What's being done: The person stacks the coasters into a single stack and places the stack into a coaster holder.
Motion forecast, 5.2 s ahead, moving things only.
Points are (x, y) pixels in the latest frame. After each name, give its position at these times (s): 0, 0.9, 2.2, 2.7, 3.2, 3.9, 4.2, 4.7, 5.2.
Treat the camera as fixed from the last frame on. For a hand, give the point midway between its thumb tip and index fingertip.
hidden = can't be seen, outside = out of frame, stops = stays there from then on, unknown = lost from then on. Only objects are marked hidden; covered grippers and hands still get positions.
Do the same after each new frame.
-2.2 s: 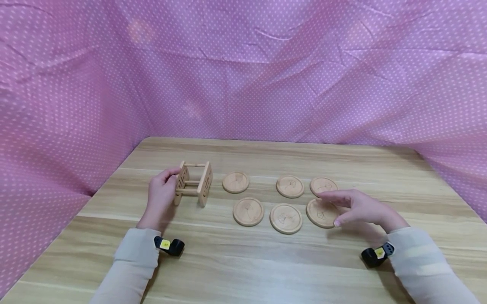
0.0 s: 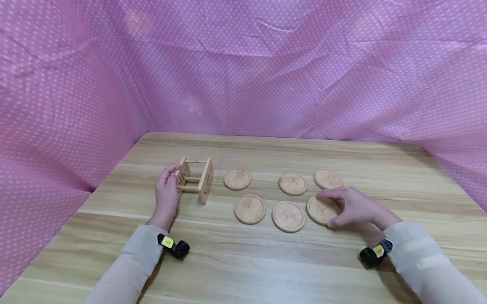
round wooden coaster: (323, 210) (312, 201) (291, 211) (288, 211) (287, 213) (286, 213) (286, 213) stops
right hand: (318, 210) (309, 200) (288, 208) (286, 209) (286, 211) (286, 213) (286, 213) (287, 211) (281, 215)

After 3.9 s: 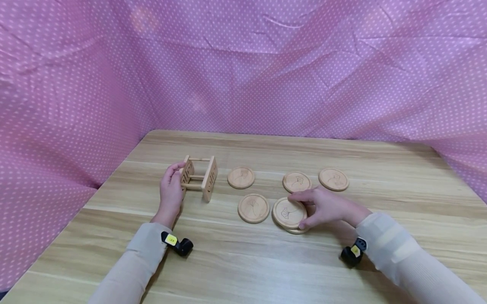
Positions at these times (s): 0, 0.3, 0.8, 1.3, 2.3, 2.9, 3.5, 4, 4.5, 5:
right hand: (290, 212) (289, 213) (291, 210) (284, 214) (293, 218) (288, 214) (302, 188) (324, 168) (326, 172) (325, 177)

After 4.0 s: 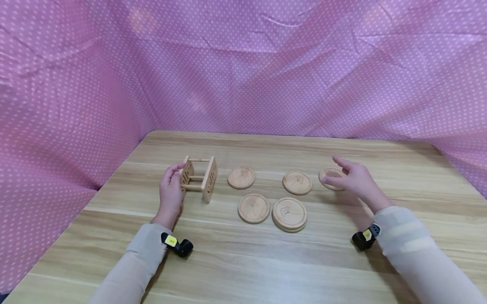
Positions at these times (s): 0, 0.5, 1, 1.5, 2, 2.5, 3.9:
round wooden coaster: (333, 179) (333, 179) (332, 177) (332, 178) (328, 179) (320, 180) (298, 197)
right hand: (324, 167) (326, 171) (325, 176) (328, 184) (321, 177) (314, 177) (293, 195)

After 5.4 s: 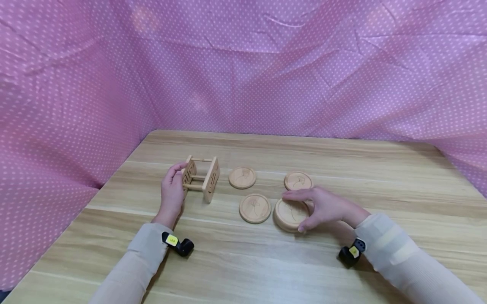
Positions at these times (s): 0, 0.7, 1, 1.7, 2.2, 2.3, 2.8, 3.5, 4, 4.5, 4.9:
right hand: (288, 212) (286, 210) (286, 199) (295, 177) (298, 180) (298, 180) (297, 187) (301, 188) (302, 188) (298, 179) (295, 180)

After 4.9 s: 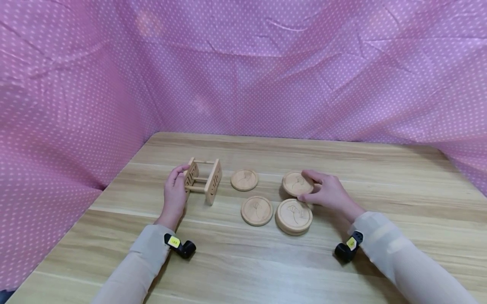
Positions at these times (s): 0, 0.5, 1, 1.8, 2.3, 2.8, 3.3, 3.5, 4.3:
round wooden coaster: (298, 185) (294, 190) (293, 202) (294, 210) stops
right hand: (297, 183) (294, 190) (293, 201) (296, 210) (296, 209) (289, 198) (272, 190) (264, 190) (246, 206)

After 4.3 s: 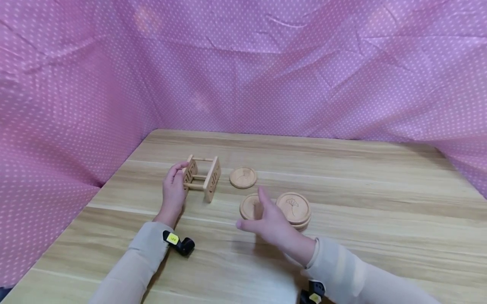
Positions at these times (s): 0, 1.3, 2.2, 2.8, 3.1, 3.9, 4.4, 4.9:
round wooden coaster: (253, 207) (250, 211) (250, 213) (245, 216) (245, 218) (243, 219) (243, 219) (247, 214)
right hand: (245, 202) (243, 205) (240, 209) (234, 211) (230, 217) (228, 220) (228, 220) (233, 214)

